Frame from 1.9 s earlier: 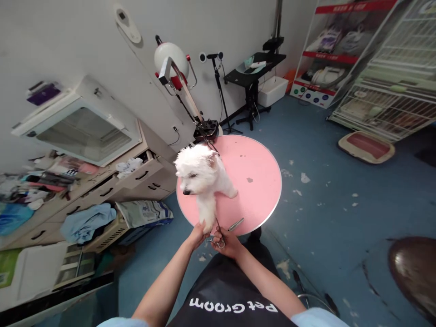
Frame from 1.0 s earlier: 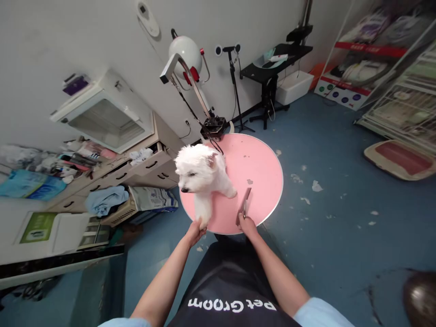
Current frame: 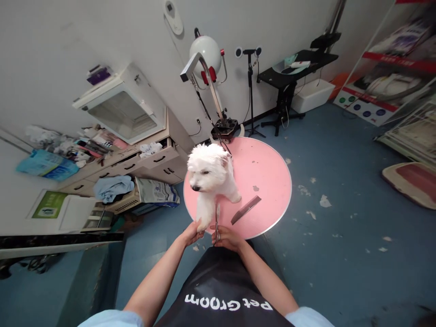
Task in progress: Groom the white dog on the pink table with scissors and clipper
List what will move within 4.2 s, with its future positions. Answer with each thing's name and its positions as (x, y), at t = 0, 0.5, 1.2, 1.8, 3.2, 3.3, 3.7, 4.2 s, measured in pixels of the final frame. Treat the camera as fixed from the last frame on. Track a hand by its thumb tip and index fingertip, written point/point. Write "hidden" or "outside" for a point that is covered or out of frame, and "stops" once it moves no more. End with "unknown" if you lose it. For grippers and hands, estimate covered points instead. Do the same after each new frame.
right hand: (214, 235)/(210, 228) (213, 235)/(209, 224) (216, 226)/(212, 219) (214, 225)/(211, 219) (212, 233)/(209, 224) (211, 234)/(208, 226) (211, 241)/(208, 229) (211, 233)/(208, 225)

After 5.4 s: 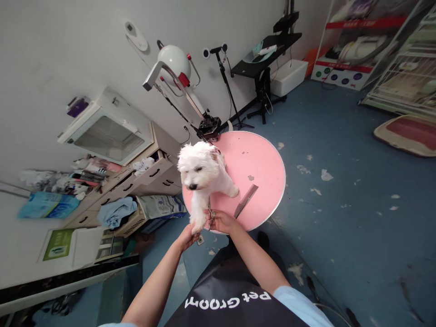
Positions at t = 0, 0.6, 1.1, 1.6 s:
metal grooming scissors: (210, 213) (213, 219) (212, 229) (217, 223)
right hand: (211, 214)/(205, 212) (212, 223)/(208, 219) (210, 239)/(208, 231) (216, 234)/(213, 225)

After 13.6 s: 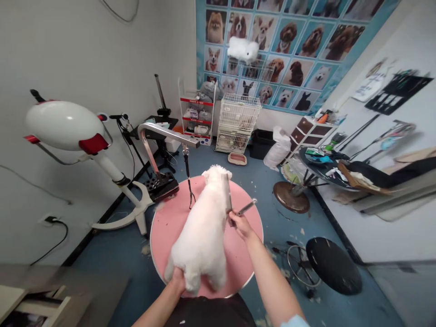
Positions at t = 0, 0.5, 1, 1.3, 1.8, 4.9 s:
metal grooming scissors: (231, 211) (234, 207) (226, 231) (219, 252) (217, 250) (217, 182)
metal grooming comb: (245, 209) (245, 204) (245, 229) (245, 247) stops

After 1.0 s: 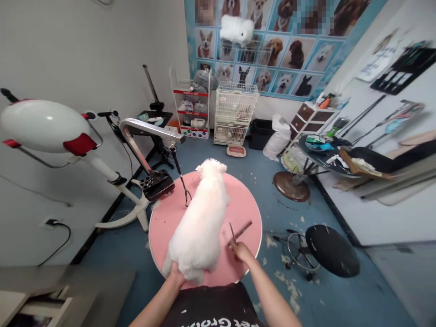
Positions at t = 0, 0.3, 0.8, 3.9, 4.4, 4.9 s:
metal grooming scissors: (222, 230) (215, 251) (213, 249) (212, 179) (223, 181) (219, 177)
metal grooming comb: (244, 224) (245, 242) stops
white dog: (200, 222) (200, 220) (200, 220) hidden (201, 208) (206, 206)

